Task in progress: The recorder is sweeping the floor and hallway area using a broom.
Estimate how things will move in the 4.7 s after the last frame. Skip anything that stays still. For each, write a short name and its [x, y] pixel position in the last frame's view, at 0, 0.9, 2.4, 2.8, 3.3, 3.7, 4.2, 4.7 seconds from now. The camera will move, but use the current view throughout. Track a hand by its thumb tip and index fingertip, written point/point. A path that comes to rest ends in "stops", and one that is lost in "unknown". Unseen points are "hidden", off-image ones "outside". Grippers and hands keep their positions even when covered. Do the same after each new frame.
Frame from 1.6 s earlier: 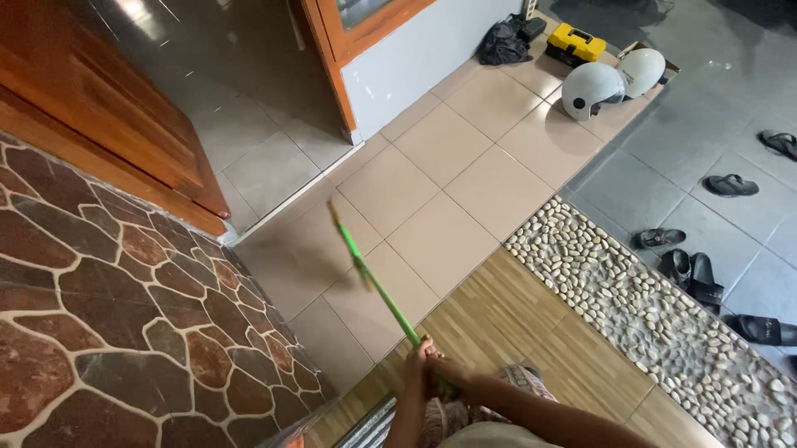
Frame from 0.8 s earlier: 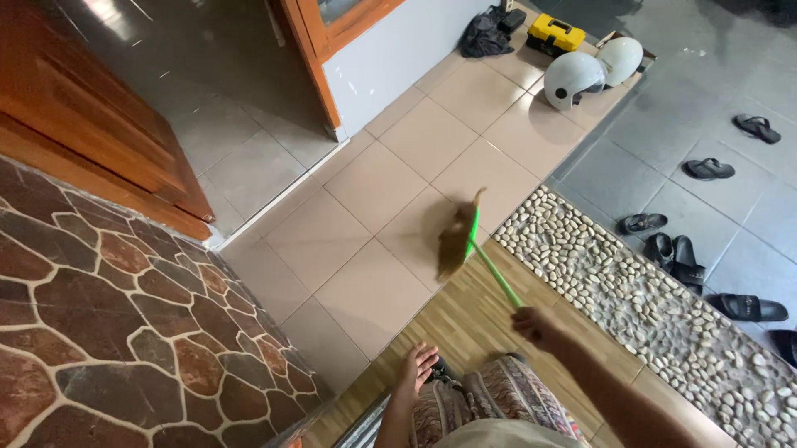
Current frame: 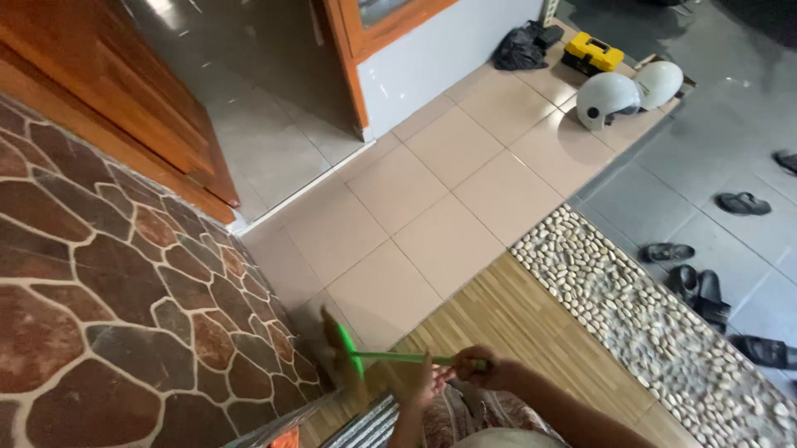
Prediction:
green-handled broom: [380, 356] [437, 275] [405, 252] [378, 303] [455, 204] [341, 201] [349, 228] [418, 180]
left hand: [430, 343]/[446, 359] [442, 339]/[463, 344] [414, 309]/[436, 313] [415, 298]/[436, 306] [473, 253]/[481, 250] [405, 235]/[410, 233] [353, 236]/[366, 246] [369, 226]/[380, 238]
right hand: [462, 360]/[464, 362] [461, 379]/[461, 377] [444, 313]/[444, 318] [436, 295]/[434, 298] [459, 265]/[461, 270] [411, 244]/[411, 252] [416, 231]/[411, 236] [402, 257]/[401, 262]

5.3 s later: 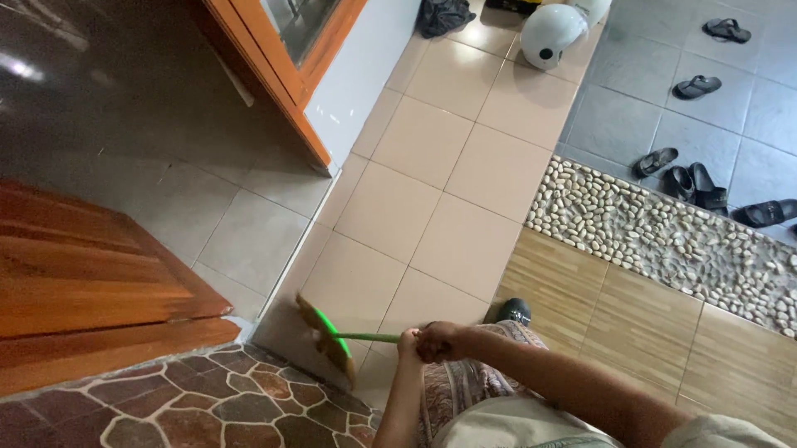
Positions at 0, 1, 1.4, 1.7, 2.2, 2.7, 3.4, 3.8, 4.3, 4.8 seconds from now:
green-handled broom: [355, 336] [387, 300] [434, 246] [382, 257] [458, 268] [440, 229] [539, 204] [549, 163] [529, 206] [590, 142]
left hand: [419, 320]/[420, 329] [441, 326]/[440, 329] [449, 309]/[451, 305] [437, 304]/[440, 309] [419, 328]/[430, 329] [438, 303]/[452, 307] [508, 256]/[518, 265] [530, 242]/[542, 252] [547, 226]/[556, 241] [508, 216]/[519, 226]
right hand: [415, 340]/[421, 344] [439, 336]/[440, 347] [430, 337]/[428, 344] [438, 326]/[437, 332] [526, 300]/[527, 304] [459, 329]/[458, 333] [579, 238]/[573, 243] [559, 254]/[562, 260] [611, 241]/[599, 240] [552, 222]/[553, 226]

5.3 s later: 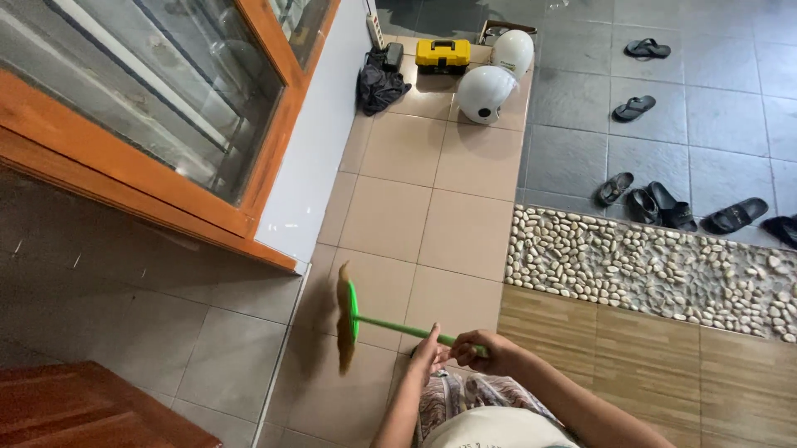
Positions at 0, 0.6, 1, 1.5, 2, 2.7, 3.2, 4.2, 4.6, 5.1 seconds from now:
green-handled broom: [380, 324] [451, 243] [375, 269] [363, 299] [389, 246] [475, 268] [440, 248] [459, 211] [426, 231] [541, 185]
left hand: [436, 324]/[448, 340] [406, 326]/[421, 329] [403, 321]/[424, 328] [385, 335]/[403, 337] [401, 314]/[419, 319] [412, 314]/[426, 319] [424, 319]/[441, 328] [484, 277]/[481, 289] [474, 256]/[484, 266] [465, 241]/[476, 244]
right hand: [462, 349]/[454, 351] [469, 315]/[467, 319] [421, 357]/[425, 355] [431, 312]/[425, 322] [412, 341]/[419, 328] [517, 309]/[508, 315] [437, 349]/[442, 348] [469, 304]/[467, 311] [501, 260]/[500, 267] [588, 224]/[590, 229]

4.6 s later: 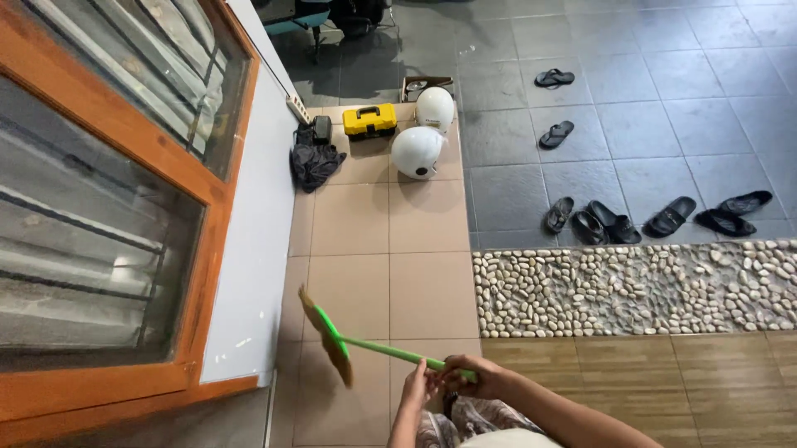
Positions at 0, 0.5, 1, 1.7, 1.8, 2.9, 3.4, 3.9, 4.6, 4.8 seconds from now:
green-handled broom: [367, 346] [468, 270] [368, 258] [374, 255] [390, 246] [368, 235] [420, 222] [316, 277] [422, 237] [399, 240]
left hand: [422, 357]/[435, 364] [411, 341]/[422, 339] [366, 320]/[378, 324] [337, 300]/[349, 307] [338, 298]/[350, 304] [315, 296]/[335, 306] [336, 297]/[353, 307] [353, 289]/[368, 312] [352, 302]/[364, 313] [358, 306]/[369, 316]
right hand: [445, 364]/[446, 371] [518, 301]/[522, 307] [385, 338]/[389, 340] [429, 287]/[424, 290] [437, 284]/[429, 288] [405, 272]/[404, 275] [384, 280]/[382, 285] [372, 304]/[370, 309] [390, 292]/[391, 296] [395, 313]/[398, 319]

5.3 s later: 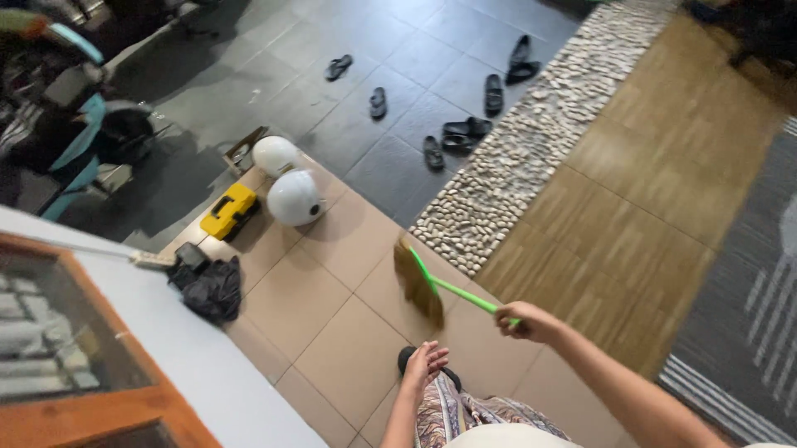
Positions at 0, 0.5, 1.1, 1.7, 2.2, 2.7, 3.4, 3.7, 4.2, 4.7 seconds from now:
green-handled broom: [448, 287] [489, 298] [598, 397] [516, 284] [545, 316] [456, 235] [505, 266] [470, 235] [614, 281] [549, 266]
left hand: [427, 342]/[438, 342] [533, 362]/[541, 374] [558, 410]/[562, 425] [534, 372]/[530, 383] [505, 334]/[494, 335] [483, 304]/[480, 313] [493, 305]/[490, 311] [502, 302]/[500, 309] [576, 327]/[561, 331] [561, 334]/[557, 340]
right hand: [495, 317]/[502, 318] [536, 392]/[534, 391] [535, 410]/[534, 419] [529, 393]/[535, 402] [476, 329]/[477, 331] [478, 310]/[485, 319] [470, 311]/[476, 315] [504, 307]/[511, 314] [543, 328]/[543, 332] [556, 340]/[569, 349]

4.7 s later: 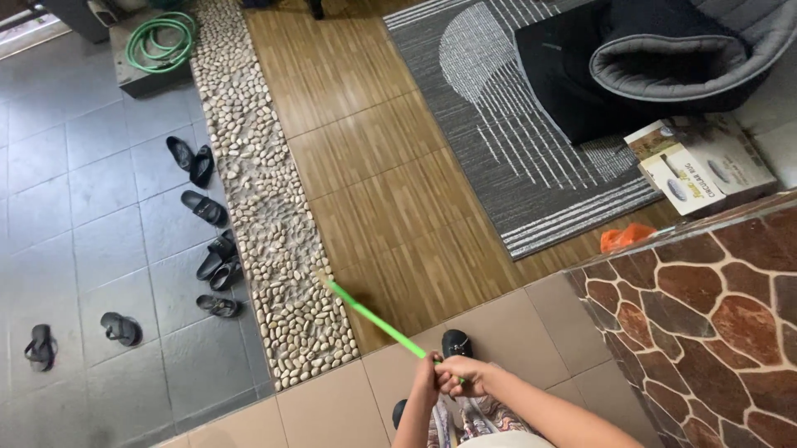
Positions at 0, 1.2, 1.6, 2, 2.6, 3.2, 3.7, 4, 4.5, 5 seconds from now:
green-handled broom: [375, 320] [412, 266] [509, 188] [567, 191] [453, 183] [485, 178] [385, 186] [443, 152] [407, 193] [418, 156]
left hand: [436, 349]/[438, 358] [472, 291]/[482, 299] [462, 261]/[473, 264] [452, 263]/[461, 264] [462, 249]/[470, 252] [429, 237]/[437, 241] [446, 220]/[455, 229] [458, 201]/[453, 212] [433, 225]/[436, 230] [437, 210]/[434, 221]
right hand: [434, 374]/[446, 372] [491, 303]/[501, 303] [541, 247]/[548, 250] [534, 243]/[541, 244] [524, 228]/[533, 231] [461, 232]/[467, 233] [447, 228]/[455, 230] [442, 223]/[447, 224] [424, 232]/[433, 231] [423, 220]/[428, 221]

